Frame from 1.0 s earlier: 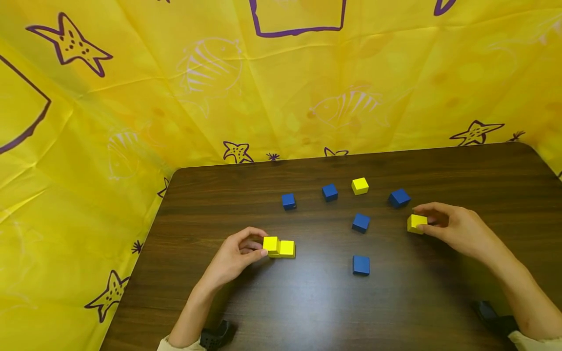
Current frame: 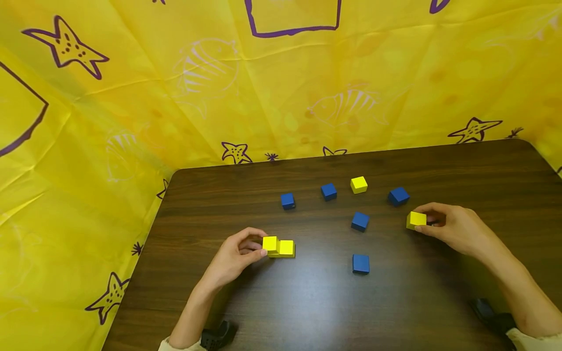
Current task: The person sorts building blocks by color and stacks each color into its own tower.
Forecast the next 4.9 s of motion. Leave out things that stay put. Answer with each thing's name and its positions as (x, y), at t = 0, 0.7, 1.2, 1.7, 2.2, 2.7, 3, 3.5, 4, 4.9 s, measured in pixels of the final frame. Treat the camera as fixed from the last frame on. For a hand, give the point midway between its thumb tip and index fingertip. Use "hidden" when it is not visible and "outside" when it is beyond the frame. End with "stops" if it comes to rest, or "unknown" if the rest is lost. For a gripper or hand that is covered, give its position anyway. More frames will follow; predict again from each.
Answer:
yellow cube block: (416, 220) (413, 214) (406, 212) (385, 214) (365, 220) (343, 224) (330, 228) (313, 232) (303, 237) (288, 243)
right hand: (414, 222) (414, 215) (406, 214) (383, 216) (362, 222) (340, 226) (326, 231) (309, 236) (299, 240) (284, 247)

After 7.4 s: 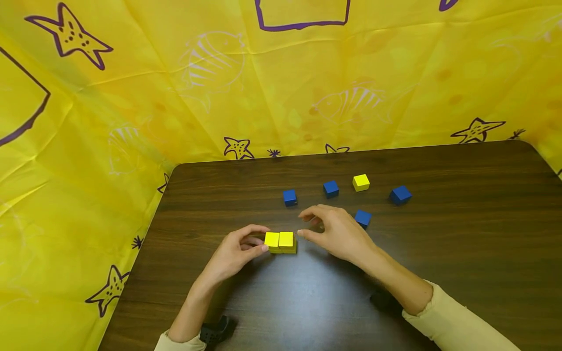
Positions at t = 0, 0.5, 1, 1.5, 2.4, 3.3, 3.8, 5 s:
right hand: (296, 228) (313, 217) (334, 199) (347, 195) (360, 181) (365, 177) (361, 182) (360, 183)

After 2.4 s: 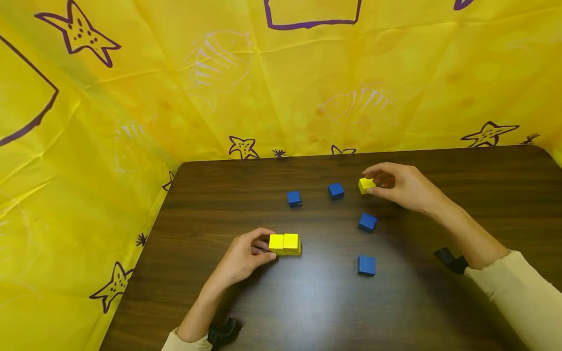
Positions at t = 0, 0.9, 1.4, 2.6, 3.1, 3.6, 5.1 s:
yellow cube block: (366, 185) (366, 185) (365, 185) (367, 185) (366, 182) (360, 186) (333, 202)
right hand: (366, 184) (371, 180) (367, 184) (366, 185) (365, 180) (361, 185) (334, 203)

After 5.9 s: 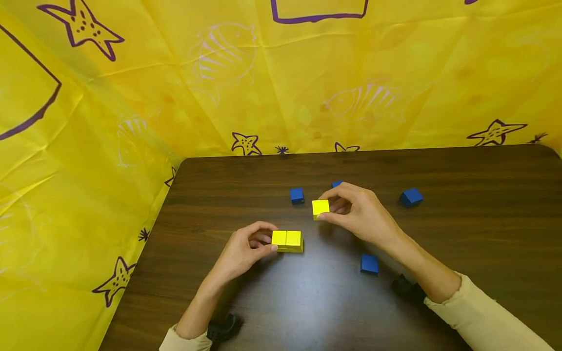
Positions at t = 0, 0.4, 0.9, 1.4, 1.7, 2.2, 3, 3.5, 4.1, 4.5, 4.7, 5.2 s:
yellow cube block: (321, 209) (310, 214) (297, 219) (291, 225) (287, 228) (286, 232) stops
left hand: (273, 241) (274, 241) (275, 241) (273, 241) (273, 241) (273, 241) (273, 240) (274, 241) (274, 238) (279, 238) (285, 238) (296, 235)
right hand: (317, 213) (305, 219) (293, 224) (286, 229) (283, 233) (282, 237) (285, 238) (285, 240) (298, 237) (309, 235) (315, 233) (334, 232)

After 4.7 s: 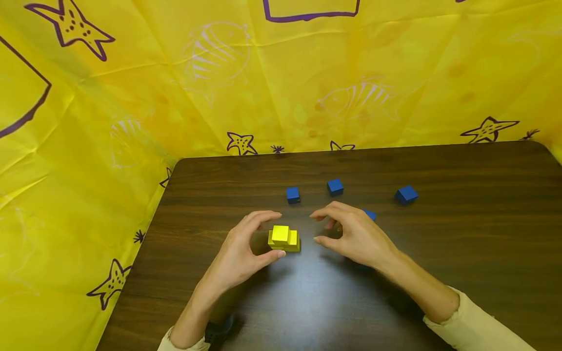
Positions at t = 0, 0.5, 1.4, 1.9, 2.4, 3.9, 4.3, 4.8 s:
left hand: (281, 237) (291, 234) (324, 245) (342, 260) (354, 266) (360, 263) stops
right hand: (311, 232) (329, 231) (365, 244) (373, 252) (376, 259) (368, 265) stops

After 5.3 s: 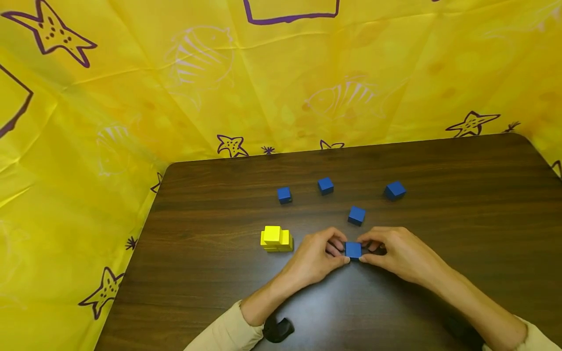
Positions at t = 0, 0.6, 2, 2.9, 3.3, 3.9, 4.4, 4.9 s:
blue cube block: (353, 251) (345, 246) (335, 242) stops
left hand: (346, 253) (338, 249) (331, 246) stops
right hand: (357, 254) (349, 249) (340, 245) (347, 239) (357, 231) (377, 212) (388, 200) (397, 192)

